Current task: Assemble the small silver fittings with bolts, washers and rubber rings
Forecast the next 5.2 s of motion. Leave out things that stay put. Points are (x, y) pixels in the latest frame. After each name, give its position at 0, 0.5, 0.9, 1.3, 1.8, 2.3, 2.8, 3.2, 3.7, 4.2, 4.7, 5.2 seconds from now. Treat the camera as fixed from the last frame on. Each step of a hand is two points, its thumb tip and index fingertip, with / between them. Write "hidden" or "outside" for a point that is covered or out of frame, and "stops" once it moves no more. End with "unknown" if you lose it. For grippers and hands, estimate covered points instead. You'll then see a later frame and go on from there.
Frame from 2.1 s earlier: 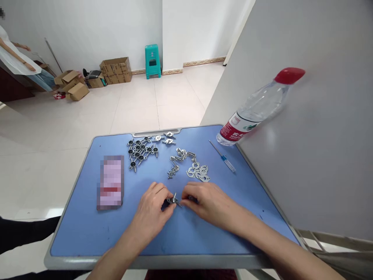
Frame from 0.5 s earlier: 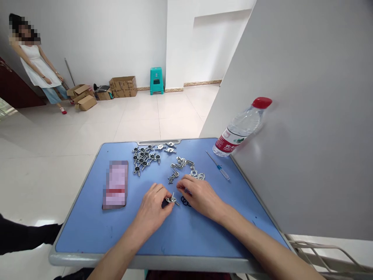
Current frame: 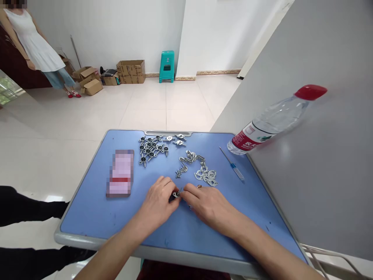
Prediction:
small thin screwdriver: hidden hidden hidden hidden hidden (205, 188) (197, 187) (191, 190) stops
right hand: (191, 194)/(186, 202) (187, 194)/(182, 201) (185, 193)/(183, 198) (189, 191)/(184, 197) (188, 193)/(182, 197) (203, 174)/(196, 184) (199, 179)/(194, 179) (192, 184)/(189, 186) (187, 191)/(180, 190) (190, 189)/(180, 178) (194, 189)/(181, 180) (193, 187)/(182, 181)

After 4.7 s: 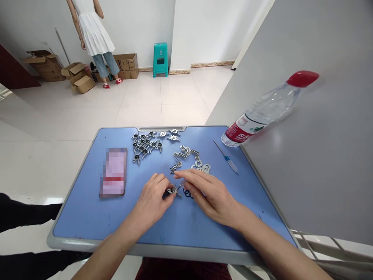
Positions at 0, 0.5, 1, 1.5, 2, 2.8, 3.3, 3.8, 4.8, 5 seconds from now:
small thin screwdriver: (181, 184) (181, 185) (188, 182) (194, 178) (179, 177) hidden hidden hidden hidden hidden
left hand: (171, 190)/(171, 194) (170, 190)/(172, 194) (171, 189)/(171, 195) (173, 193)/(169, 192) (165, 197)/(160, 209) (169, 193)/(174, 191) (173, 192)/(176, 190) (173, 191)/(177, 192) stops
right hand: (186, 185)/(172, 177) (185, 184)/(173, 178) (180, 187)/(171, 184) (194, 176)/(189, 176) (190, 173)/(183, 173) (177, 173)/(175, 174) (180, 173)/(178, 174) (188, 178)/(181, 181) (186, 191)/(182, 200) (187, 189)/(181, 194)

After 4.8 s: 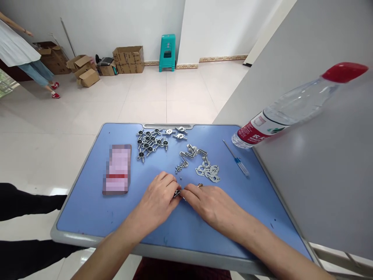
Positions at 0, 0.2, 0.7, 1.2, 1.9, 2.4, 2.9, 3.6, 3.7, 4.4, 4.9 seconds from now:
right hand: (193, 193)/(188, 202) (194, 191)/(187, 195) (198, 193)/(190, 202) (203, 185)/(194, 185) (198, 186)/(192, 191) (198, 188)/(191, 192) (198, 192)/(183, 184) (201, 189)/(181, 179) (200, 187)/(183, 177) (200, 191)/(184, 182) (201, 191)/(181, 181)

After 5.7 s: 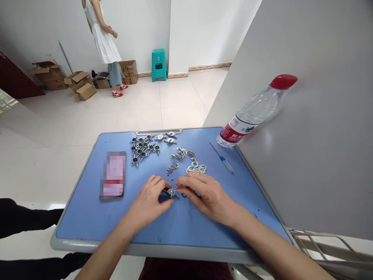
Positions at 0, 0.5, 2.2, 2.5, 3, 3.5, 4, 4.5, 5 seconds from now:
small silver fitting: (171, 192) (171, 193) (166, 192) stops
left hand: (169, 197)/(172, 194) (171, 195)/(172, 194) (146, 181)/(154, 181) (159, 191)/(153, 192) (165, 197)/(161, 197) (164, 196)/(164, 191) (163, 194)/(165, 193) (163, 194)/(165, 195) (163, 194)/(164, 197)

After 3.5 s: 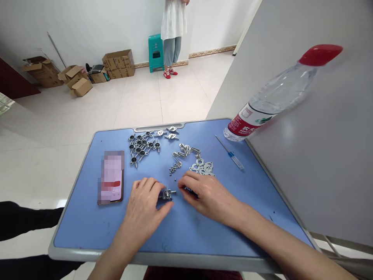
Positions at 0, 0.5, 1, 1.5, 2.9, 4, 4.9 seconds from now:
small thin screwdriver: hidden hidden hidden hidden (193, 189) (174, 194) (176, 191)
right hand: (183, 186)/(181, 190) (182, 191)/(176, 196) (178, 192)/(172, 196) (173, 194)/(169, 199) (191, 173)/(186, 176) (176, 193)/(167, 194) (176, 190)/(168, 184)

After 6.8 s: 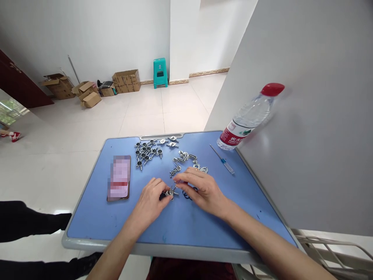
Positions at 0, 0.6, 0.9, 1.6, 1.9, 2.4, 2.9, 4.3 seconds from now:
right hand: (179, 183)/(172, 182) (175, 184)/(168, 182) (181, 184)/(170, 182) (180, 183)/(169, 181) (178, 182)/(173, 185) (180, 180)/(170, 174) (180, 179)/(173, 178) (178, 179)/(175, 179)

